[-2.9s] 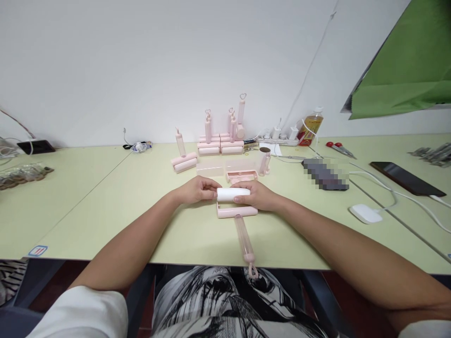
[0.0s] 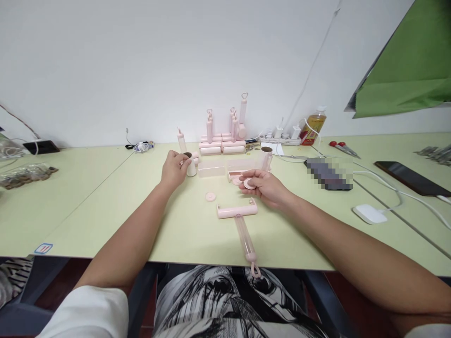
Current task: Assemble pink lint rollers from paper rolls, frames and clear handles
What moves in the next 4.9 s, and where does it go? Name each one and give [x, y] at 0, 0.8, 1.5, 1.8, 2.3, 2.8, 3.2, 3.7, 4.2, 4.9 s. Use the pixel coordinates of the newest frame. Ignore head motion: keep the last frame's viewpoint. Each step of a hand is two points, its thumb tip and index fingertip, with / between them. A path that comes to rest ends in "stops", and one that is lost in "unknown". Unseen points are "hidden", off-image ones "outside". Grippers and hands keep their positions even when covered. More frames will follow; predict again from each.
pink roller frame: [237, 211] [237, 211] [237, 211] [233, 213] [233, 210] [230, 201] [231, 178] [224, 190] stops
clear handle tube: [245, 237] [245, 237] [245, 237] [245, 237] [243, 235] [242, 225] [249, 188] [240, 194] stops
pink heart-loop handle cap: [254, 266] [254, 266] [254, 266] [254, 266] [253, 264] [252, 250] [265, 209] hidden hidden hidden
round pink end cap: [249, 184] [240, 189] [222, 184] [222, 189] [222, 188] hidden hidden hidden hidden hidden
left hand: [189, 161]/[189, 160] [220, 190]/[221, 192] [223, 186]/[222, 190] [222, 189]/[220, 192] [220, 190]/[220, 192] [236, 204]/[224, 204] [231, 185]/[226, 188] [232, 191]/[240, 177] [233, 195]/[237, 184] [233, 194]/[235, 191]
right hand: [245, 184]/[243, 177] [241, 181]/[237, 180] [239, 182]/[235, 175] [238, 214]/[235, 209] [237, 211]/[239, 212] [236, 197]/[234, 192] [238, 194]/[237, 170] [235, 204]/[233, 203] [234, 206]/[234, 205] [237, 203]/[235, 198]

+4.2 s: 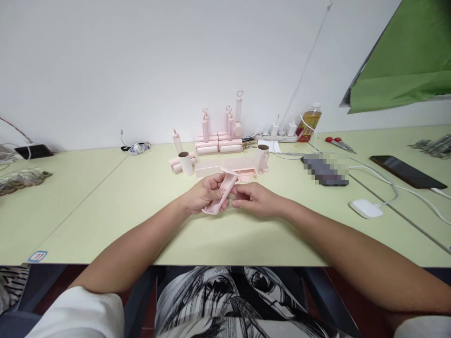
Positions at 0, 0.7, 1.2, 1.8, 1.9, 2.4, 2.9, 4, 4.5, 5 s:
pink roller frame: [220, 192] [222, 190] [184, 160] [215, 176] [215, 176] [217, 176] [221, 177] [211, 176] stops
clear handle tube: [235, 194] [235, 193] [239, 180] [234, 194] [234, 194] [234, 193] [235, 194] [228, 198] [212, 185] [212, 187]
left hand: [230, 194]/[234, 184] [230, 194]/[232, 190] [195, 166]/[195, 161] [213, 176]/[214, 176] [214, 177]/[214, 177] [221, 183]/[213, 182] [227, 180]/[221, 183] [236, 204]/[229, 203] [215, 186]/[218, 188] [208, 192]/[215, 187]
right hand: [232, 205]/[232, 204] [235, 203]/[232, 198] [243, 191]/[238, 183] [237, 204]/[233, 198] [236, 204]/[232, 198] [237, 203]/[232, 195] [236, 203]/[234, 198] [231, 201]/[242, 206] [233, 196]/[247, 202] [236, 197]/[246, 196]

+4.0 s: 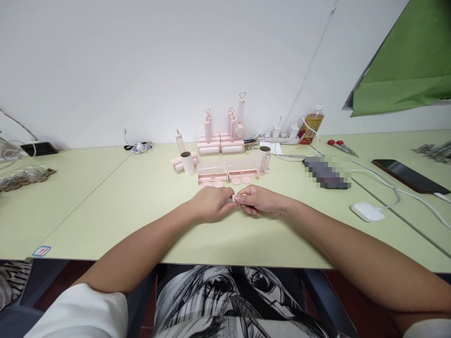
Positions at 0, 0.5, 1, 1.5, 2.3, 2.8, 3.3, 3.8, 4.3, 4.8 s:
clear handle tube: [230, 198] [214, 185] [214, 187] [188, 160] [192, 166] stops
pink heart-loop handle cap: [237, 198] [241, 194] [241, 193] [243, 195] [240, 199] [235, 192] [188, 153] stops
left hand: [237, 205]/[230, 203] [217, 186]/[220, 188] [209, 192]/[216, 187] [191, 155]/[186, 148] [193, 164]/[192, 157] [238, 198]/[234, 200] [187, 152]/[187, 154] [191, 155]/[190, 158] [172, 143]/[173, 149] [186, 146]/[183, 146]
right hand: [233, 201]/[243, 207] [235, 197]/[248, 202] [238, 198]/[248, 197] [237, 200]/[246, 199] [237, 202]/[244, 201] [234, 197]/[238, 196] [234, 197]/[233, 191] stops

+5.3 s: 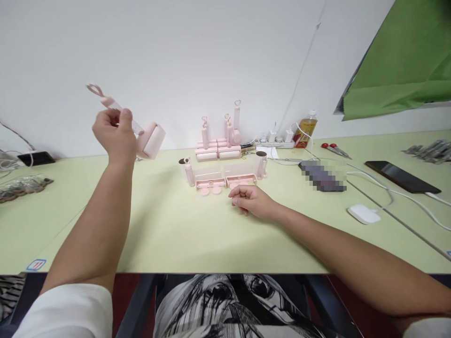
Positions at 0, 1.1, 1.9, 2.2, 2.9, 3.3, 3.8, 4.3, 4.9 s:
white paper roll: hidden [195, 162] [217, 180] [235, 189] [236, 196] [233, 197] [248, 173] [241, 191] [241, 198]
pink roller frame: [146, 137] [183, 163] [207, 177] [224, 190] [235, 212] [230, 213] [245, 213] [231, 228] [231, 228]
clear handle with pink loop: [115, 108] [153, 168] [174, 170] [191, 188] [231, 244] [224, 250] [262, 248] [255, 253] [255, 253]
translucent roller cover: [155, 143] [229, 195] [233, 190] hidden hidden hidden [235, 193] stops
left hand: [128, 109]/[123, 117] [182, 158]/[185, 161] [206, 173]/[205, 173] [228, 192]/[218, 186] [226, 200]/[217, 193] [222, 196]/[209, 193] [226, 203]/[223, 201] [219, 216]/[221, 219] [224, 205]/[230, 195]
right hand: [231, 201]/[230, 199] [235, 201]/[231, 182] [239, 194]/[233, 181] [233, 199]/[224, 188] [235, 205]/[226, 196] [229, 201]/[222, 192] [244, 177]/[241, 171] [241, 186]/[234, 186] [240, 192]/[238, 194]

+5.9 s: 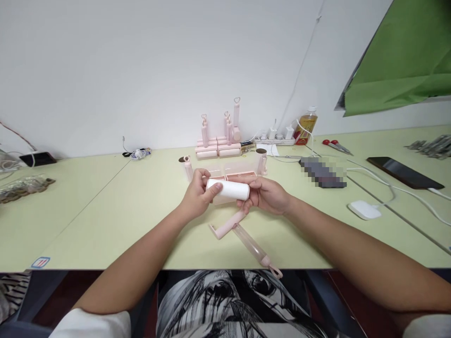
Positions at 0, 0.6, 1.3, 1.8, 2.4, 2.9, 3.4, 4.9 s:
white paper roll: [228, 190] [223, 184] [229, 180] [220, 172] [222, 170] [205, 168] [204, 169] [258, 180]
pink roller frame: [230, 223] [230, 223] [230, 223] [230, 223] [230, 223] [230, 223] [230, 223] [204, 193]
clear handle with pink loop: [255, 250] [255, 250] [255, 250] [255, 250] [255, 250] [255, 250] [255, 250] [223, 238]
round pink end cap: [251, 193] [249, 193] [244, 208] [240, 208] [248, 203] [253, 199] [249, 205] [247, 208]
round pink end cap: hidden hidden hidden hidden [225, 199] [244, 204] [261, 208] hidden
left hand: [221, 185]/[212, 178] [217, 181]/[204, 177] [225, 186]/[205, 186] [225, 180]/[221, 177] [224, 174]/[218, 173] [217, 174]/[211, 170] [216, 176]/[211, 172] [202, 203]/[196, 207]
right hand: [245, 186]/[227, 181] [246, 185]/[230, 176] [230, 200]/[224, 193] [226, 196]/[222, 191] [219, 202]/[219, 189] [257, 198]/[254, 197] [257, 202]/[254, 201] [250, 212]/[252, 215]

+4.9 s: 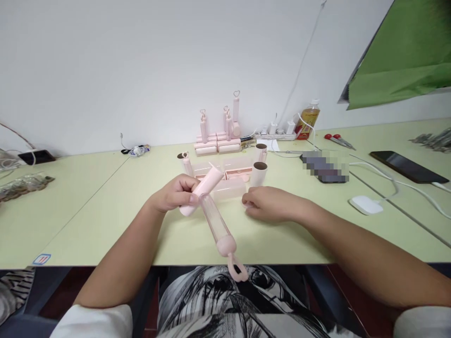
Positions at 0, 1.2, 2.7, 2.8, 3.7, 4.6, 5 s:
pink roller frame: [202, 190] [232, 190] [225, 184] [226, 189] [230, 197] [222, 197] [222, 197]
clear handle with pink loop: [222, 235] [242, 200] hidden [232, 239] [225, 232] [221, 231] [221, 231]
left hand: [200, 200]/[195, 203] [226, 201]/[221, 195] [222, 186]/[215, 189] [223, 192]/[218, 193] [227, 195]/[227, 189] [203, 189]/[199, 187] [202, 180]/[200, 181]
right hand: [250, 208]/[252, 211] [235, 214]/[229, 208] unknown

